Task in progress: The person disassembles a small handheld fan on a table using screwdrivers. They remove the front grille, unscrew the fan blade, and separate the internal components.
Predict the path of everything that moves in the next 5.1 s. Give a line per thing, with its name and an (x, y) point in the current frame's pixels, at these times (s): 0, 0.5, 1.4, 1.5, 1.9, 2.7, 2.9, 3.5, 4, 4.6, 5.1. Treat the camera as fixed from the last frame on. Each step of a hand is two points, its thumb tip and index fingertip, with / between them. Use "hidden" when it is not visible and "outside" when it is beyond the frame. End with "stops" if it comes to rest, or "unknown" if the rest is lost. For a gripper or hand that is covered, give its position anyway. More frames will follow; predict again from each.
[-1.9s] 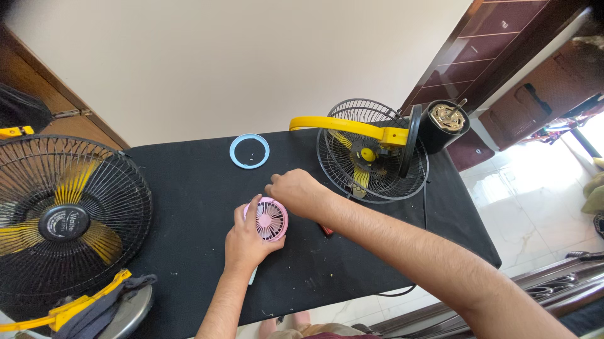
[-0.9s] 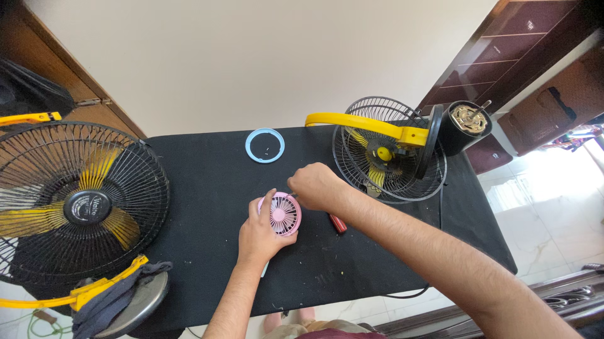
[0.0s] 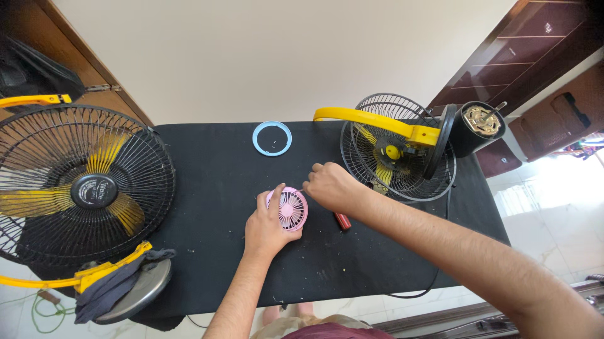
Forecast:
small clear screwdriver with red cap: (306, 188) (308, 188) (311, 191) (311, 191) (316, 184) stops
left hand: (299, 230)/(282, 185) (299, 230)/(283, 185) (300, 230)/(283, 185) (300, 230)/(283, 184) (300, 229)/(283, 183) (300, 227)/(284, 184) (300, 228)/(283, 184) (303, 218)/(271, 179) (303, 218)/(276, 182) stops
right hand: (313, 193)/(317, 190) (316, 192)/(310, 188) (311, 200)/(309, 194) (314, 198)/(303, 190) (314, 188)/(319, 181) (315, 191)/(320, 186) (314, 191)/(314, 184) (312, 187)/(315, 178) (312, 186)/(320, 181) (322, 192)/(318, 186) (314, 192)/(313, 182)

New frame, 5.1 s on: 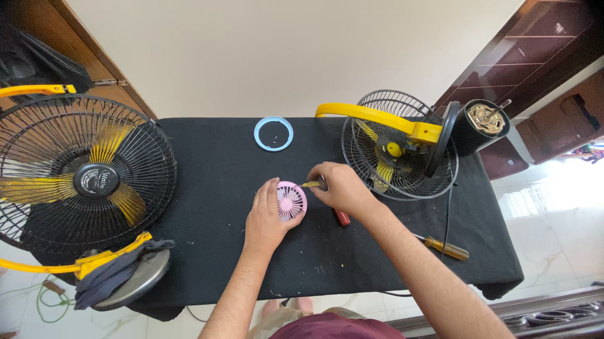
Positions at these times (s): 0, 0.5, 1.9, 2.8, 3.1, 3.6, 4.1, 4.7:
small clear screwdriver with red cap: (316, 184) (314, 184) (314, 187) (304, 183) (303, 183) (302, 183) (301, 183) (305, 181)

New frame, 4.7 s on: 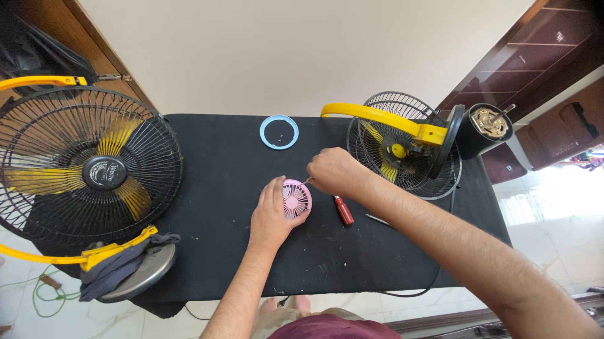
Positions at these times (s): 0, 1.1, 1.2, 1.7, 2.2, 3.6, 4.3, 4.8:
small clear screwdriver with red cap: (311, 178) (334, 174) (333, 170) (333, 167) hidden (334, 176) (329, 179) (330, 178)
right hand: (314, 184)/(322, 175) (306, 191)/(303, 185) (308, 190)/(304, 184) (306, 184)/(306, 182) (307, 187)/(303, 182) (334, 174)/(339, 170) (325, 179)/(331, 174) (327, 178)/(333, 174)

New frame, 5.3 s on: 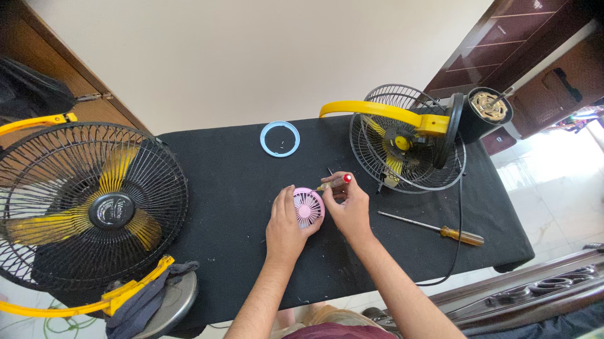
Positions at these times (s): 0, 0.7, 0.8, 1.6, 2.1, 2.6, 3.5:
right hand: (326, 186)/(329, 178) (333, 181)/(335, 167) (337, 178)/(338, 164) (332, 186)/(331, 171) (335, 184)/(334, 167) (335, 187)/(328, 167) (336, 184)/(327, 158)

